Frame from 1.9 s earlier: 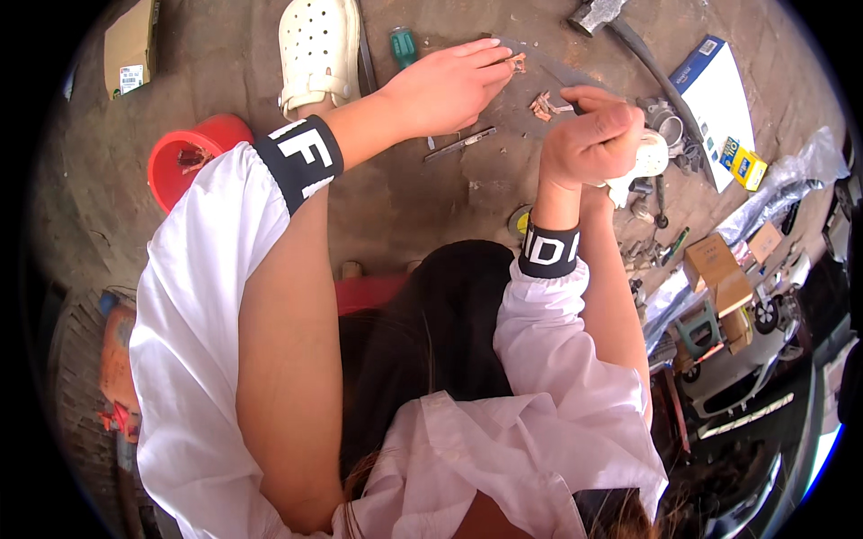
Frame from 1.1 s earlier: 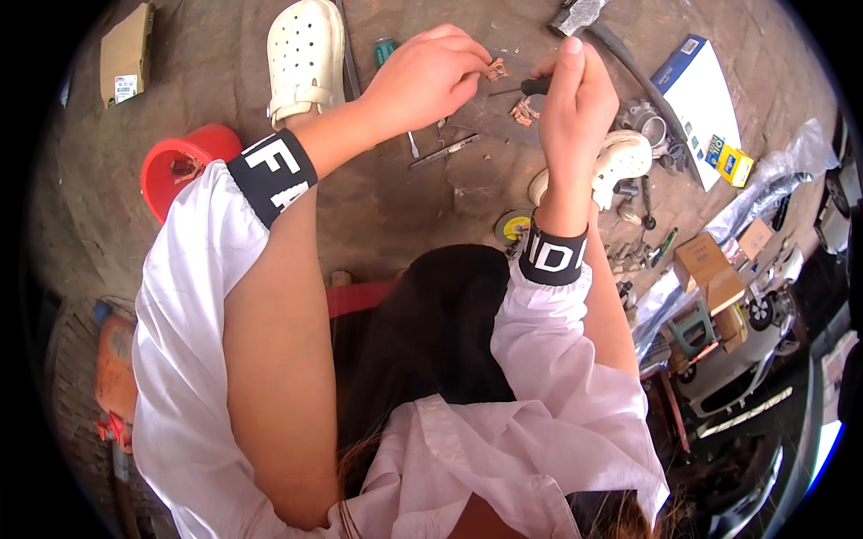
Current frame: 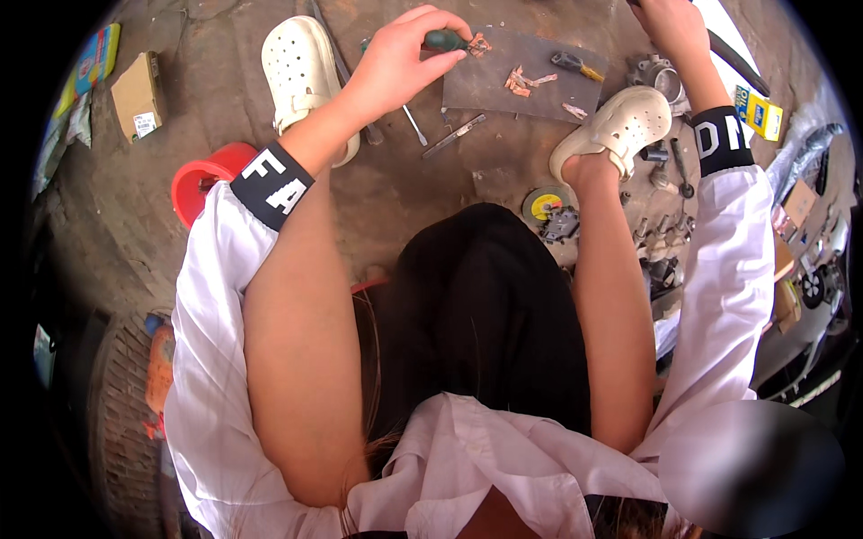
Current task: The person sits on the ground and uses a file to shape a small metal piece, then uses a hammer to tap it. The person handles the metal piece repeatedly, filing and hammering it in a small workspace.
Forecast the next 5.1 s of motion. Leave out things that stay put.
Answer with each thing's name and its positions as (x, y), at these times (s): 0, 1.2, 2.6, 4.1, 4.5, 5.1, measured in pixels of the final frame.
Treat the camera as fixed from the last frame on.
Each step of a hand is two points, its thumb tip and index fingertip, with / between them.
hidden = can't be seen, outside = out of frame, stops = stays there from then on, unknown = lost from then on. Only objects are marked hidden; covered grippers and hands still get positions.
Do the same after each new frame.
heavy hammer: (715, 43) (687, 130) (563, 131) (598, 140) stops
dark green-handled screwdriver: (445, 42) (463, 47) (492, 61) (461, 48) stops
left hand: (458, 57)/(464, 36) (472, 57)/(480, 39) (471, 71)/(497, 50) (477, 61)/(480, 44) stops
right hand: (647, 4)/(649, 5) (671, 168)/(655, 172) (562, 172)/(604, 158) (600, 178)/(632, 176) stops

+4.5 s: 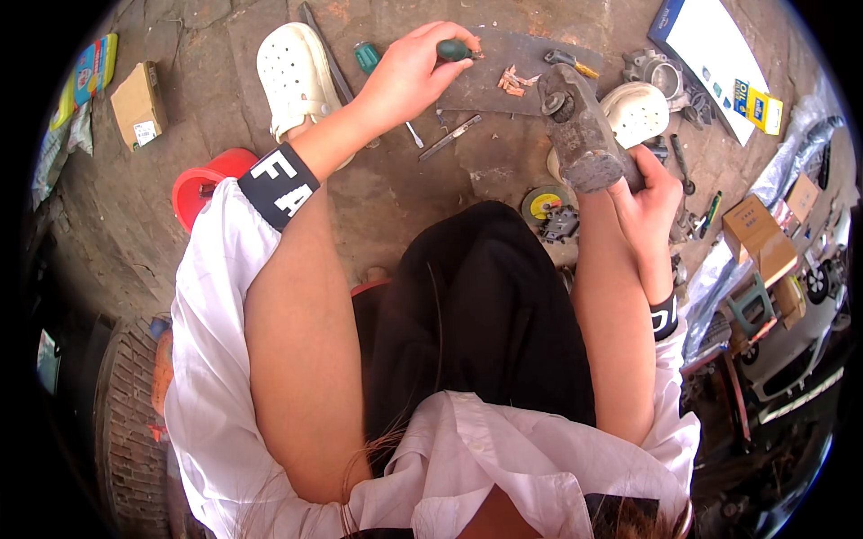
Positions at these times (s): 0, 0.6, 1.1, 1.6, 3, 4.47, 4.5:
heavy hammer: (589, 135) (591, 137) (559, 125) (605, 130) (574, 162) (643, 110) (643, 110)
dark green-handled screwdriver: (454, 51) (458, 52) (485, 65) (439, 36) (488, 60) (452, 31) (452, 32)
left hand: (471, 63)/(473, 47) (470, 62)/(475, 45) (467, 73)/(493, 59) (458, 45)/(459, 31) (484, 72)/(493, 55) (470, 45)/(474, 32) (470, 45)/(474, 32)
right hand: (593, 169)/(623, 167) (596, 171)/(623, 168) (571, 162)/(606, 154) (611, 165)/(627, 166) (581, 195)/(616, 173) (636, 154)/(629, 155) (636, 155)/(629, 156)

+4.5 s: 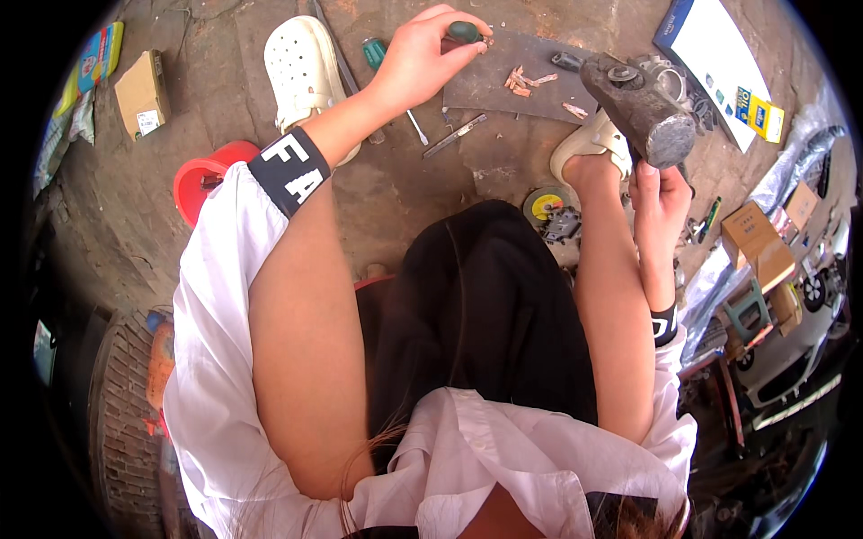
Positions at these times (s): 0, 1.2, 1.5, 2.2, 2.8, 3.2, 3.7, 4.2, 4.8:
heavy hammer: (645, 115) (593, 130) (656, 117) (638, 113) (633, 110) (632, 109) (633, 102) (578, 73) (556, 76)
dark green-handled screwdriver: (464, 32) (463, 26) (461, 22) (460, 28) (464, 25) (461, 22) (476, 36) (475, 33) (430, 20)
left hand: (481, 46)/(485, 34) (480, 43)/(490, 28) (470, 35)/(471, 23) (480, 42)/(485, 30) (477, 44)/(480, 27) (477, 40)/(476, 25) (467, 47)/(477, 29) (467, 42)/(476, 34) (467, 36)/(470, 44)
right hand: (637, 157)/(630, 158) (601, 168)/(620, 166) (651, 161)/(636, 181) (638, 155)/(629, 179) (636, 154)/(630, 183) (634, 151)/(629, 181) (634, 149)/(627, 180) (587, 108)/(599, 140) (569, 103)/(594, 109)

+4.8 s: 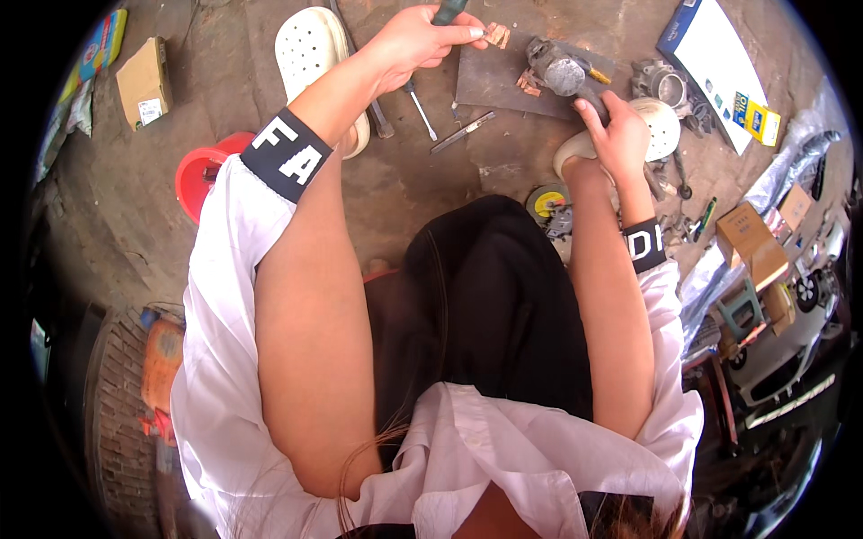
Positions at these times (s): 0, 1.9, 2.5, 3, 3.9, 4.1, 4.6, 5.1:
dark green-handled screwdriver: (448, 13) (480, 49) (479, 31) (467, 17) (471, 28) (472, 28) (481, 26) (480, 25)
small copper and metal piece: (496, 35) (507, 89) (496, 55) stops
left hand: (484, 32)/(486, 40) (498, 84)/(498, 83) (477, 39)/(470, 26) (491, 35)/(486, 19) (490, 43)/(483, 29) (490, 43)/(484, 29) (497, 44)/(486, 32) (497, 40)/(484, 32)
right hand: (576, 102)/(599, 108) (515, 96)/(522, 76) (598, 92)/(603, 80) (574, 100)/(593, 75) (569, 99)/(585, 78) stops

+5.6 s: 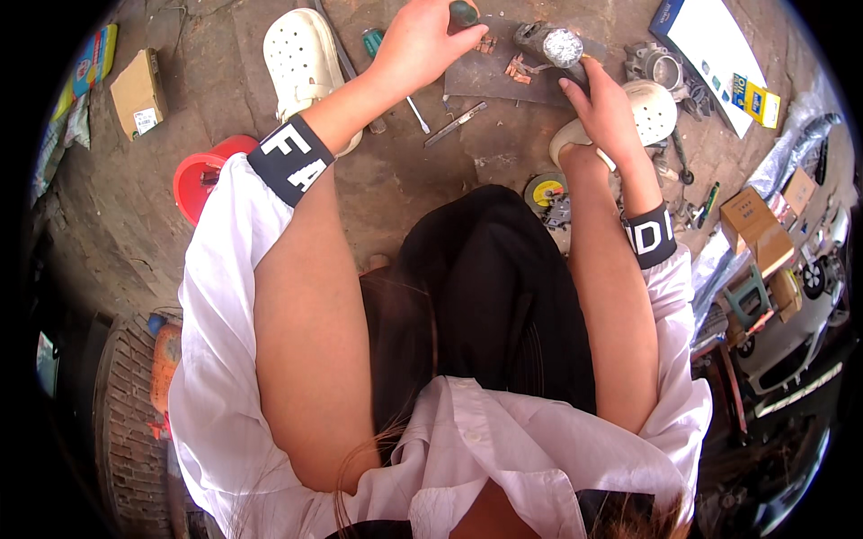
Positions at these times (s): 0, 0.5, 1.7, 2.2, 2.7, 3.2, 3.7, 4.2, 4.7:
heavy hammer: (558, 51) (557, 51) (589, 91) (593, 86) (610, 87) (620, 81) (627, 73) (622, 71) (617, 70)
dark green-handled screwdriver: (462, 15) (491, 23) (437, 1) (453, 6) (487, 13) (476, 18) (456, 3) (461, 5) (467, 3)
left hand: (481, 29)/(465, 19) (496, 40)/(485, 16) (459, 12)/(445, 11) (472, 21)/(458, 16) (490, 31)/(478, 9) (479, 27)/(471, 10) (473, 17)/(461, 8) (477, 22)/(466, 12) (479, 17)/(464, 2)
right hand: (564, 81)/(576, 66) (550, 72)/(577, 81) (590, 121)/(606, 115) (590, 115)/(606, 114) (603, 115)/(612, 104) (606, 107)/(610, 108) (616, 101)/(610, 117) (610, 98)/(612, 127) (614, 93)/(611, 132)

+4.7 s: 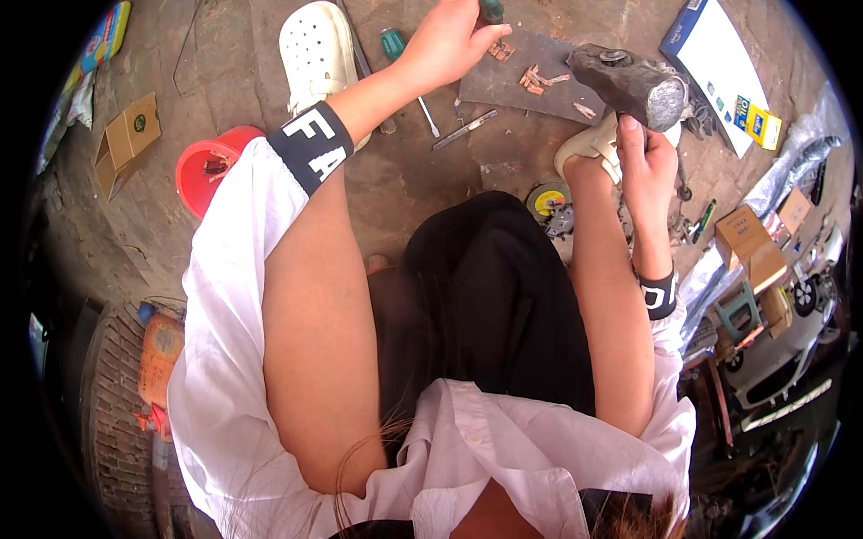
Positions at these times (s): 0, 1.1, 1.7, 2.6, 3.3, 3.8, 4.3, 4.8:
heavy hammer: (630, 90) (636, 101) (643, 88) (593, 93) (595, 95) (604, 103) (613, 105) hidden
dark green-handled screwdriver: (491, 12) (527, 52) (451, 2) (485, 73) (445, 31) (494, 59) (484, 29) (474, 21)
small copper and metal piece: (502, 50) (502, 50) (502, 50) (502, 50) (502, 50) (507, 50) (514, 51) (540, 55)
left hand: (501, 27)/(488, 10) (518, 63)/(521, 42) outside (470, 64)/(499, 51) (473, 44)/(465, 37) (484, 66)/(490, 49) (512, 56)/(512, 53) (529, 59)/(530, 36)
right hand: (626, 112)/(619, 148) (647, 121)/(621, 121) (662, 111)/(628, 145) (604, 114)/(602, 135) (605, 112)/(598, 137) (630, 108)/(620, 123) (652, 103)/(647, 88) (557, 79)/(550, 72)

